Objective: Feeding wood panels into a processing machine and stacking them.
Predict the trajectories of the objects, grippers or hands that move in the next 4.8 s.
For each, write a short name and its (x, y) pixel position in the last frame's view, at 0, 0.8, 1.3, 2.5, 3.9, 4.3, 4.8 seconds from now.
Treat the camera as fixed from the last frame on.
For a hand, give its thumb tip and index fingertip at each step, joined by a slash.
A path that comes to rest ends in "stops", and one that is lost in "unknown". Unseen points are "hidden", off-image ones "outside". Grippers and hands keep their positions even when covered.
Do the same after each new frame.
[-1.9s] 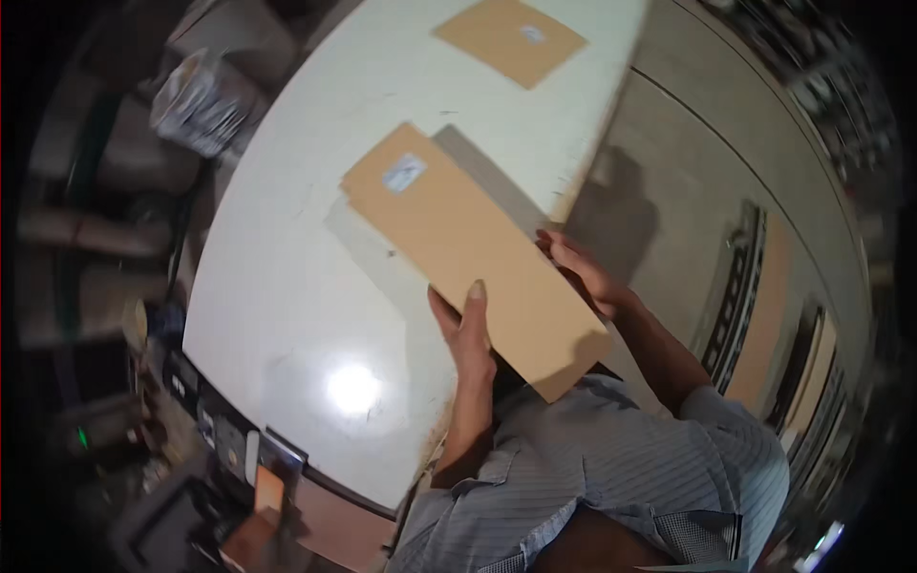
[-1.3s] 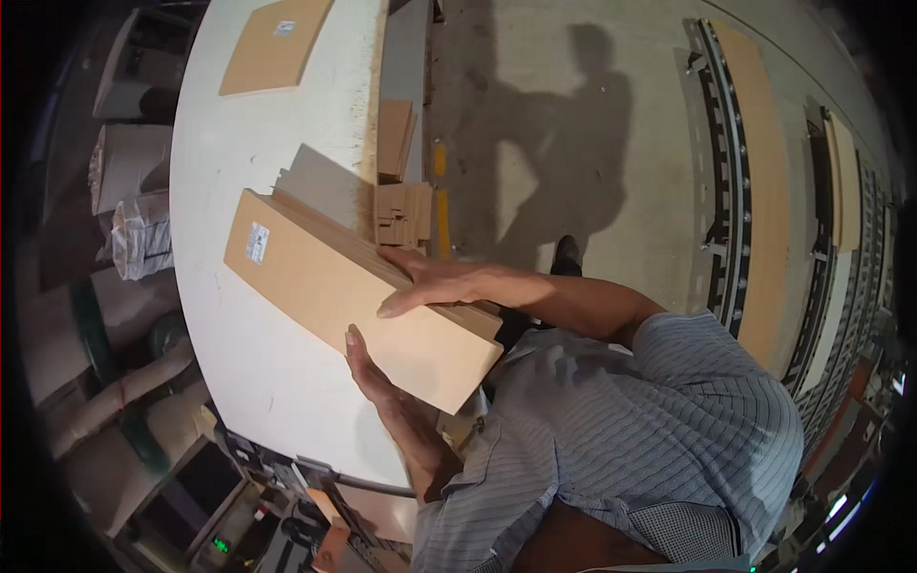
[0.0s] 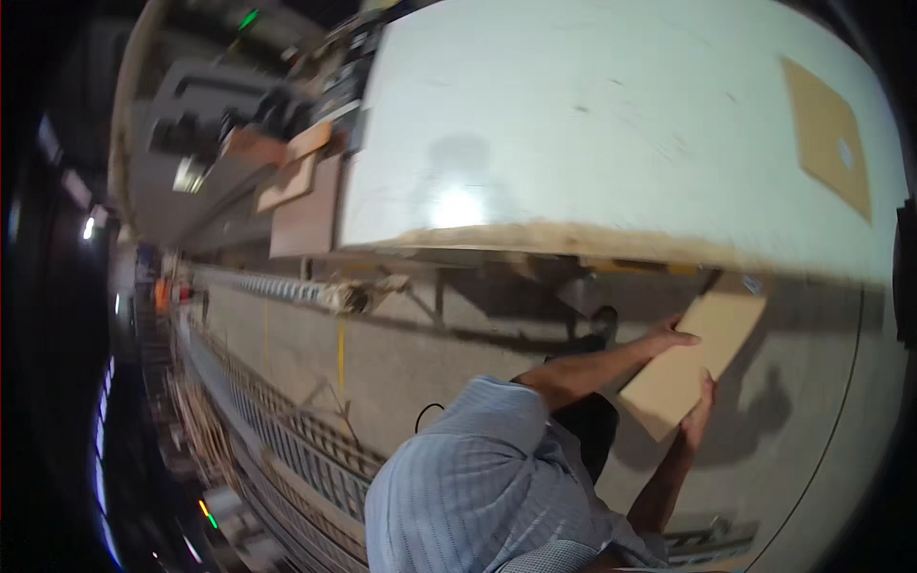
stack of narrow wood panels: (695, 355) hidden hidden (727, 226) stops
left hand: (697, 342)/(700, 318) (699, 252)/(687, 237) (684, 248)/(670, 232) (653, 417)/(656, 416) (559, 381)/(565, 381) (628, 372)/(630, 375) (712, 327)/(710, 326)
right hand: (710, 378)/(703, 366) (716, 282)/(707, 285) (701, 294)/(694, 300) (694, 281)/(697, 288) (680, 240)/(668, 231) (765, 334)/(764, 336) (788, 283)/(785, 287)

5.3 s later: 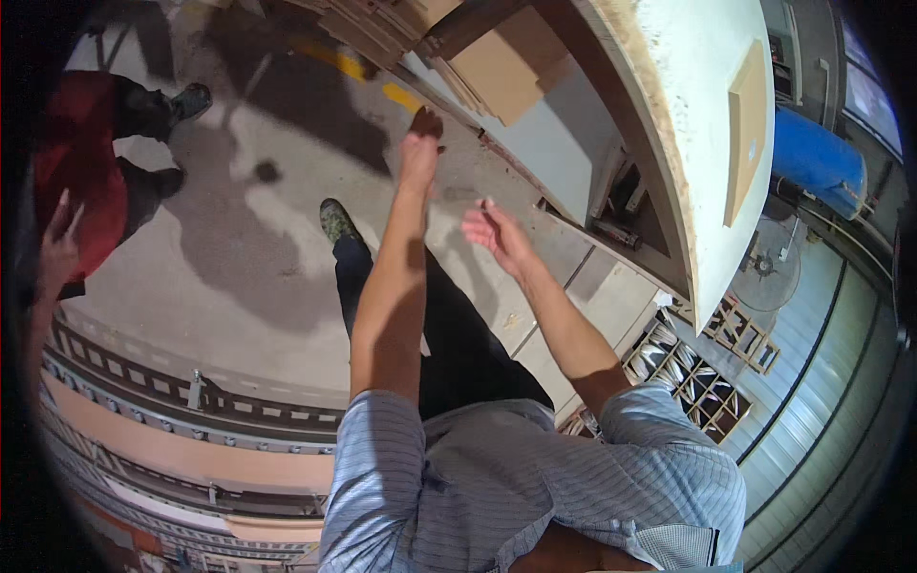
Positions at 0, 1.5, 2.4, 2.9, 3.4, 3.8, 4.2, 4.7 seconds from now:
left hand: (427, 125)/(411, 105) (417, 145)/(402, 143) (422, 311)/(388, 313) (439, 333)/(421, 327) (437, 335)/(428, 333) (443, 332)/(438, 327) (428, 344)/(431, 338) (395, 382)/(388, 383)
right hand: (479, 200)/(465, 203) (485, 201)/(478, 200) (459, 277)/(461, 269) (479, 282)/(483, 272) (469, 280)/(470, 281) (432, 266)/(432, 264) (429, 248)/(433, 247) (447, 316)/(445, 309)

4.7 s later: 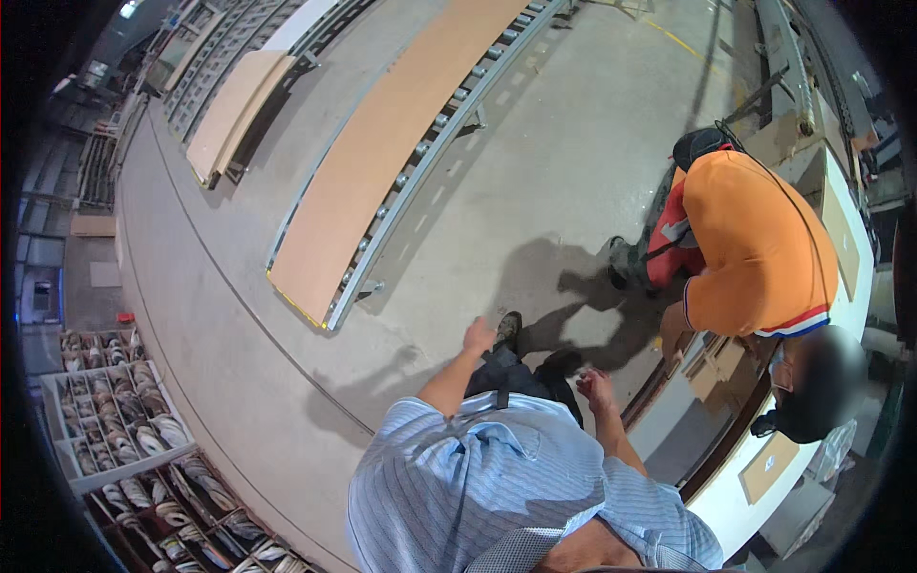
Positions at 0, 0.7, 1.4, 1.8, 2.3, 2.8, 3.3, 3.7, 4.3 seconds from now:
left hand: (497, 328)/(487, 321) (475, 383)/(469, 382) (431, 401)/(432, 403) (436, 406)/(438, 406) (339, 312)/(329, 294) (387, 226)/(383, 223) (415, 357)/(411, 355) (401, 375)/(399, 371) (420, 373)/(420, 370)
right hand: (592, 370)/(589, 370) (588, 386)/(585, 385) (508, 366)/(513, 361) (491, 374)/(497, 368) (526, 405)/(525, 404) (573, 441)/(569, 442) (538, 413)/(536, 413) (527, 371)/(525, 372) (535, 384)/(535, 380)

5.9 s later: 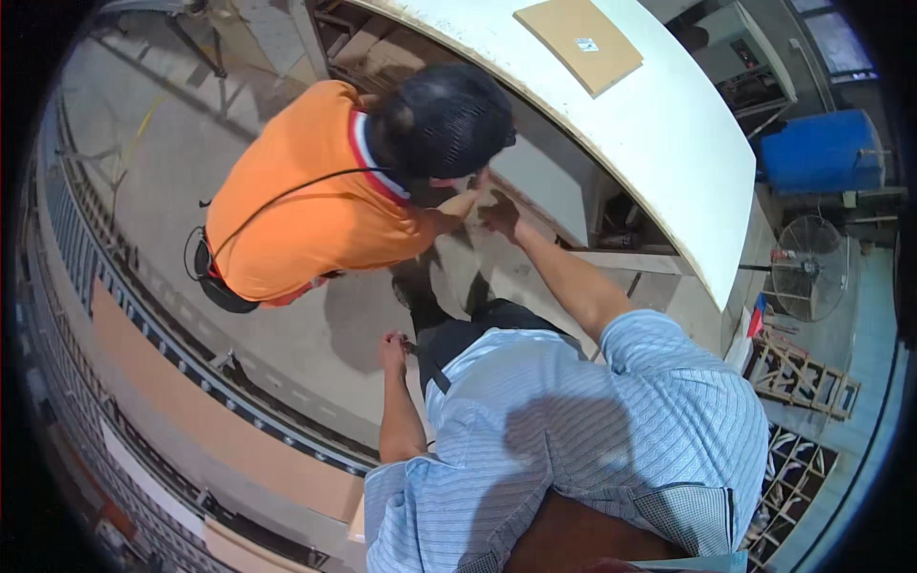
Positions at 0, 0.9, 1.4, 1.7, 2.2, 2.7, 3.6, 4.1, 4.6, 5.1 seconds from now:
small labeled wood panel: (579, 42) (579, 42) (579, 42) (579, 42) (579, 42) (579, 42) (573, 41) (628, 82) (581, 75) (536, 74)
left hand: (399, 334)/(399, 331) (446, 323)/(442, 322) (443, 336)/(441, 335) (429, 333)/(427, 329) (417, 325)/(415, 322) (405, 275)/(402, 271) (381, 99)/(375, 99) (402, 124)/(394, 127) (437, 160)/(432, 162) (335, 336)/(314, 347)
right hand: (477, 210)/(482, 187) (490, 222)/(496, 203) (467, 107)/(468, 82) (542, 50)/(568, 35) (542, 50)/(566, 35) (545, 62)/(564, 44) (552, 89)/(568, 66) (631, 69)/(645, 82) (603, 71)/(615, 62) (562, 68)/(574, 63)

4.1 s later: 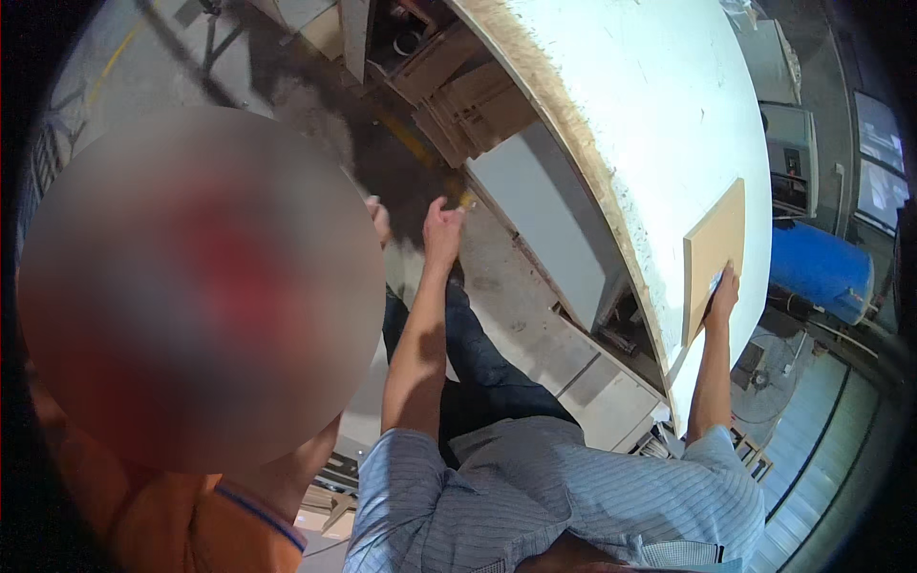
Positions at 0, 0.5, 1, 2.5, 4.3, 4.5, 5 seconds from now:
small labeled wood panel: (714, 258) (686, 254) (649, 238) (674, 245) (681, 271) stops
left hand: (460, 210)/(443, 198) (491, 268)/(480, 258) (347, 421)/(321, 425) (491, 291)/(463, 264) (354, 376)/(355, 375) (345, 332)/(342, 327) outside/(254, 14)
right hand: (728, 264)/(727, 266) (711, 272)/(723, 259) (677, 244)/(685, 228) (695, 247)/(711, 239) (653, 192)/(681, 175) (652, 150)/(674, 136) outside

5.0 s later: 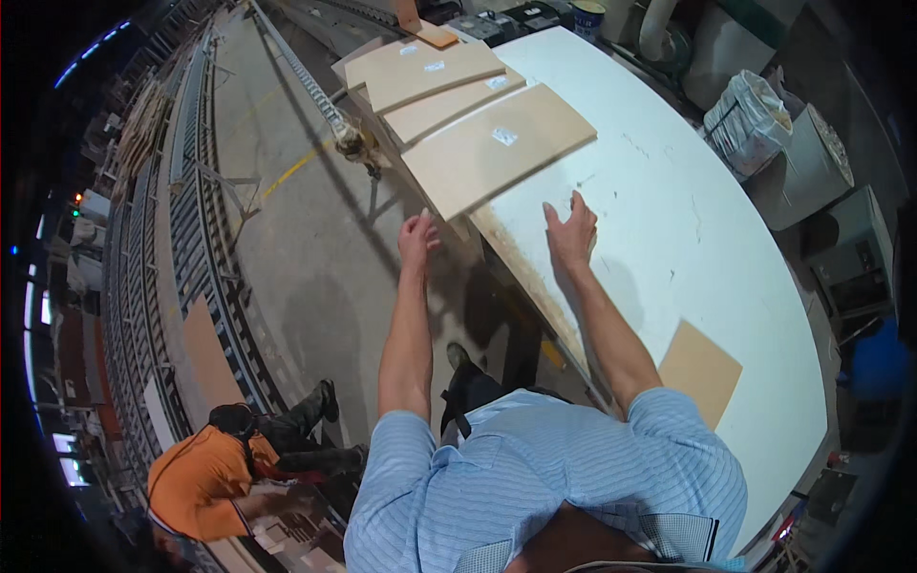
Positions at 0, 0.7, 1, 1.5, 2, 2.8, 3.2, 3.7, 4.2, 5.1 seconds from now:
large labeled wood panel: (499, 148) (506, 162) (516, 177) (559, 183) (591, 221) (605, 229) (605, 229) (605, 229) hidden hidden
large labeled wood panel: (451, 105) (451, 105) (451, 105) (451, 105) (451, 105) (465, 106) (462, 102) (517, 112) (576, 180) (601, 191)
large labeled wood panel: (433, 73) (446, 87) (475, 111) (510, 150) (593, 205) (594, 187) (594, 187) (594, 187) hidden hidden
large labeled wood panel: (387, 57) (387, 57) (387, 57) (387, 57) (387, 57) (446, 83) (472, 101) (525, 112) (592, 184) (606, 190)
left hand: (424, 214)/(424, 219) (432, 85)/(413, 70) (464, 116)/(445, 95) (497, 174)/(472, 142) (482, 147)/(467, 120) (435, 98)/(418, 87) (459, 119)/(441, 104) (489, 139)/(481, 136) (550, 197)/(544, 178) (581, 180)/(583, 152)
right hand: (550, 210)/(578, 197) (521, 192)/(562, 180) (527, 197)/(566, 189) (529, 197)/(561, 190) (609, 238)/(640, 242) (480, 119)/(500, 130) (477, 120)/(493, 124) (524, 130)/(556, 131) (604, 220)/(626, 226) (687, 359)/(713, 378)

